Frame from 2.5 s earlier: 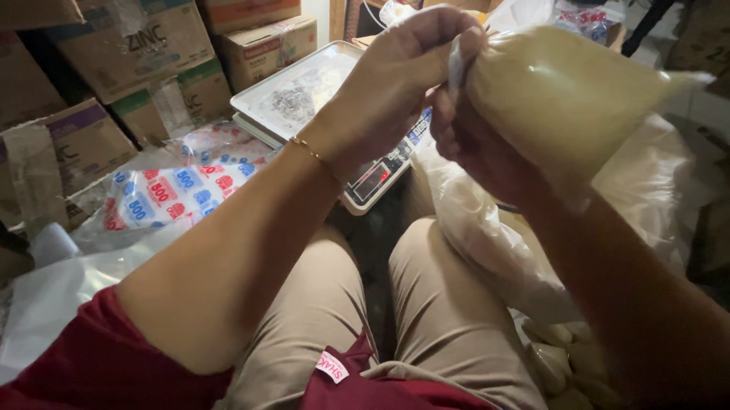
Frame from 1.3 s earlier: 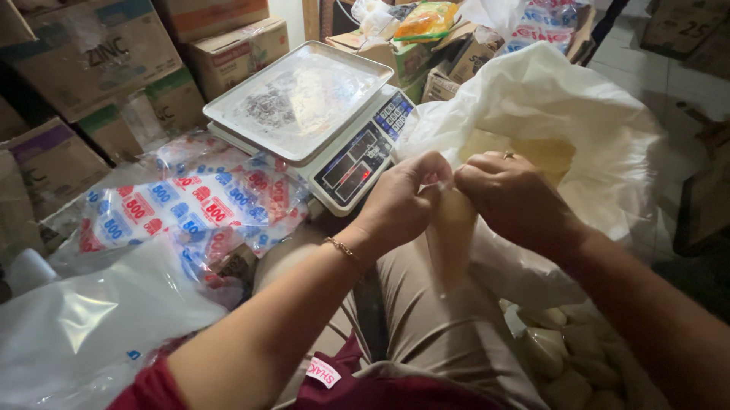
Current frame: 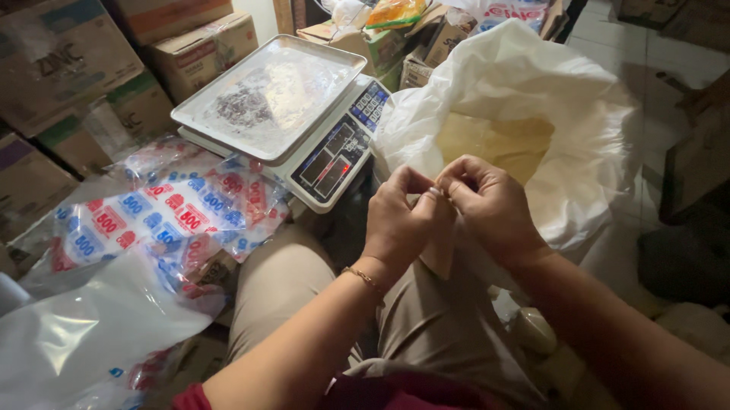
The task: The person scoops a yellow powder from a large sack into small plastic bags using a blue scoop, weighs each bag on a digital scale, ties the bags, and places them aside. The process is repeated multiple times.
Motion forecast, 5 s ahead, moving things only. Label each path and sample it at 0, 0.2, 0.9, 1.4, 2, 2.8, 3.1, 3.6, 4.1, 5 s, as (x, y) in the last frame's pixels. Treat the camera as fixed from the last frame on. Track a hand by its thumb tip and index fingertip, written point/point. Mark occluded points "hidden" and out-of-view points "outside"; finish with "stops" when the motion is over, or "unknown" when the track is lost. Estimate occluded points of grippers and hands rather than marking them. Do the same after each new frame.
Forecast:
small plastic bag of yellow powder: (440, 237) (449, 235) (440, 238) (448, 228) (448, 234) (455, 239) (457, 240) (448, 244) stops
left hand: (435, 189)/(428, 188) (437, 184)/(433, 185) (443, 193)/(442, 190) (435, 191)/(433, 187) (435, 195)/(434, 187) (445, 203)/(445, 198) (448, 201)/(449, 195) (447, 198)/(449, 196) (450, 206)/(447, 203) (455, 209)/(449, 190)
right hand: (445, 177)/(439, 182) (453, 171)/(449, 179) (449, 176)/(446, 177) (437, 237)/(450, 188) (458, 221)/(461, 193) (461, 205)/(462, 196) (466, 196)/(468, 191) (454, 208)/(464, 196) (461, 211)/(463, 201) (462, 211)/(457, 201)

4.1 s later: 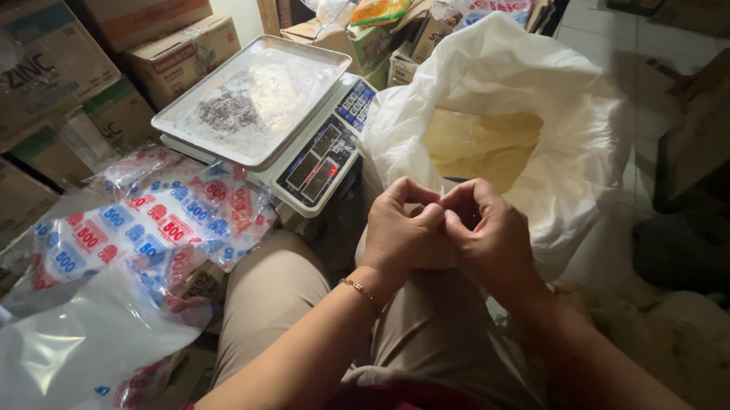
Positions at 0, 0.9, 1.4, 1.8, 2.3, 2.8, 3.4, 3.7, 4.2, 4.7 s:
left hand: (436, 206)/(433, 202) (440, 210)/(433, 190) (441, 208)/(429, 198) (432, 206)/(426, 198) (427, 198)/(413, 195) (429, 199)/(412, 192) (427, 208)/(428, 205) (435, 223)/(428, 208) (425, 218)/(421, 208) (437, 226)/(427, 210)
right hand: (447, 211)/(448, 200) (448, 210)/(442, 200) (447, 211)/(438, 210) (448, 212)/(443, 206) (435, 203)/(437, 200) (437, 207)/(439, 209) (440, 213)/(447, 214) (442, 208)/(446, 210) (441, 199)/(441, 209) (443, 208)/(439, 219)

